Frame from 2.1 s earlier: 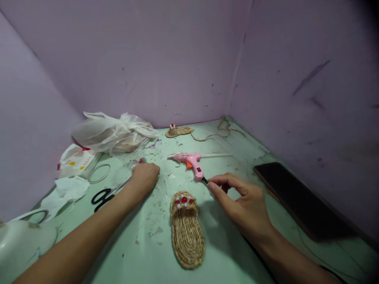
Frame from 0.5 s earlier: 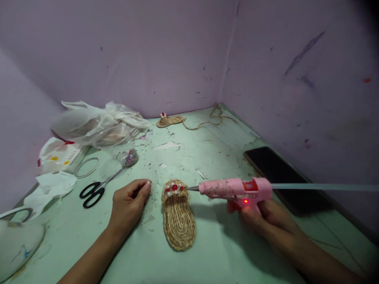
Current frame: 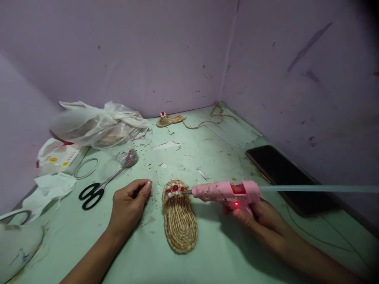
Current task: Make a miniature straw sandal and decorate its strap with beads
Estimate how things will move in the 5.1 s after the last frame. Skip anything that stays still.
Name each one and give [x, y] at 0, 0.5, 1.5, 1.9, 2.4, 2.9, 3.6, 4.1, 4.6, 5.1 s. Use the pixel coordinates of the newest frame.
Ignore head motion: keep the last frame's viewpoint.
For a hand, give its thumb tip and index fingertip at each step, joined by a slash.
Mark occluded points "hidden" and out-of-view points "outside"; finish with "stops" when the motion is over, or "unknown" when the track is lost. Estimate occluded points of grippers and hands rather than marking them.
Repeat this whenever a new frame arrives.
pink hot glue gun: [231, 192] [230, 193] [186, 140] [183, 145] stops
small white bead: [149, 183] [149, 183] [149, 183] [152, 202] [163, 213] [187, 185] [179, 192] [180, 192] [182, 193] hidden
left hand: [151, 185]/[151, 186] [152, 185]/[151, 186] [151, 186]/[152, 187] [151, 200]/[161, 211] [167, 212]/[170, 241] [154, 192]/[156, 187] [162, 197]/[166, 195] [162, 196]/[166, 195] [158, 193]/[162, 194] [162, 196]/[164, 196]
right hand: [231, 208]/[231, 221] [230, 210]/[236, 224] [184, 143]/[187, 148] [180, 178]/[172, 179] [169, 215]/[161, 215] [192, 184]/[188, 187] [185, 192]/[180, 195] [185, 192]/[182, 194] [191, 182]/[190, 184] [182, 189]/[181, 185]

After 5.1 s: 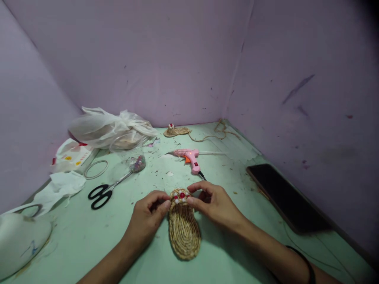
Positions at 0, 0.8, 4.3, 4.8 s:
miniature straw sandal with beaded strap: [184, 223] [172, 204] [183, 125] [182, 112]
left hand: [170, 201]/[171, 202] [166, 229]/[168, 231] unknown
right hand: [189, 196]/[188, 193] [184, 220]/[184, 203] [192, 115]/[193, 117] unknown

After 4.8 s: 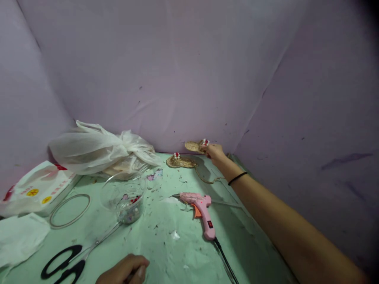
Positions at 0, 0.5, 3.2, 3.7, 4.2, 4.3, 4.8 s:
miniature straw sandal with beaded strap: [199, 149] [213, 132] [188, 161] [187, 159] [184, 269] outside outside

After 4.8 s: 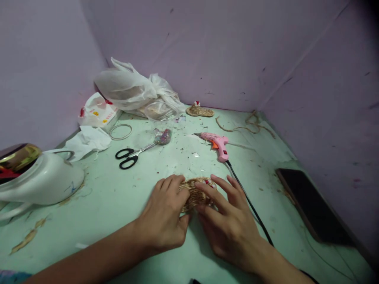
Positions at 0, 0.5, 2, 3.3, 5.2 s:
miniature straw sandal with beaded strap: [193, 194] [188, 188] [193, 192] [193, 196] [192, 198]
left hand: [184, 213]/[191, 197] [187, 209]/[192, 204] [176, 188]/[181, 189] [179, 186]/[184, 187] [178, 187]/[180, 190]
right hand: [205, 212]/[196, 209] [195, 201]/[189, 202] [212, 219]/[199, 214] [233, 197]/[228, 196] unknown

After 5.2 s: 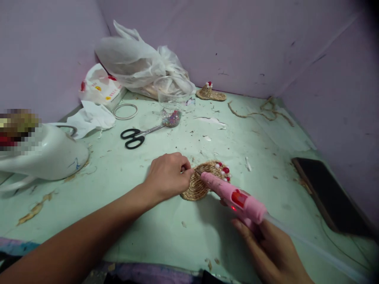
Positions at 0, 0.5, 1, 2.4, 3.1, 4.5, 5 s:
pink hot glue gun: hidden [234, 193] [236, 195] hidden [290, 144] [261, 129] [261, 132]
miniature straw sandal with beaded strap: [203, 181] [201, 181] [201, 181] [206, 178] [205, 179] [208, 176] [207, 175]
left hand: [188, 169]/[189, 172] [186, 168]/[189, 173] [186, 168]/[189, 173] [202, 194]/[196, 170] [190, 179]/[191, 171] [195, 173]/[191, 174] [194, 172]/[191, 176]

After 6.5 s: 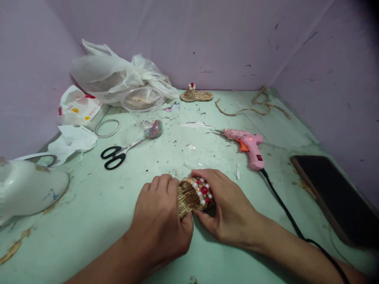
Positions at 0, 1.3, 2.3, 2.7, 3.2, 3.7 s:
left hand: [183, 207]/[181, 194] [182, 209]/[180, 192] [179, 208]/[179, 200] [178, 204]/[179, 196] [177, 201]/[178, 195] [177, 201]/[178, 193]
right hand: [197, 209]/[191, 173] [213, 220]/[208, 198] [182, 247]/[168, 210] [179, 246]/[171, 205] [182, 247]/[170, 211] [182, 246]/[172, 207]

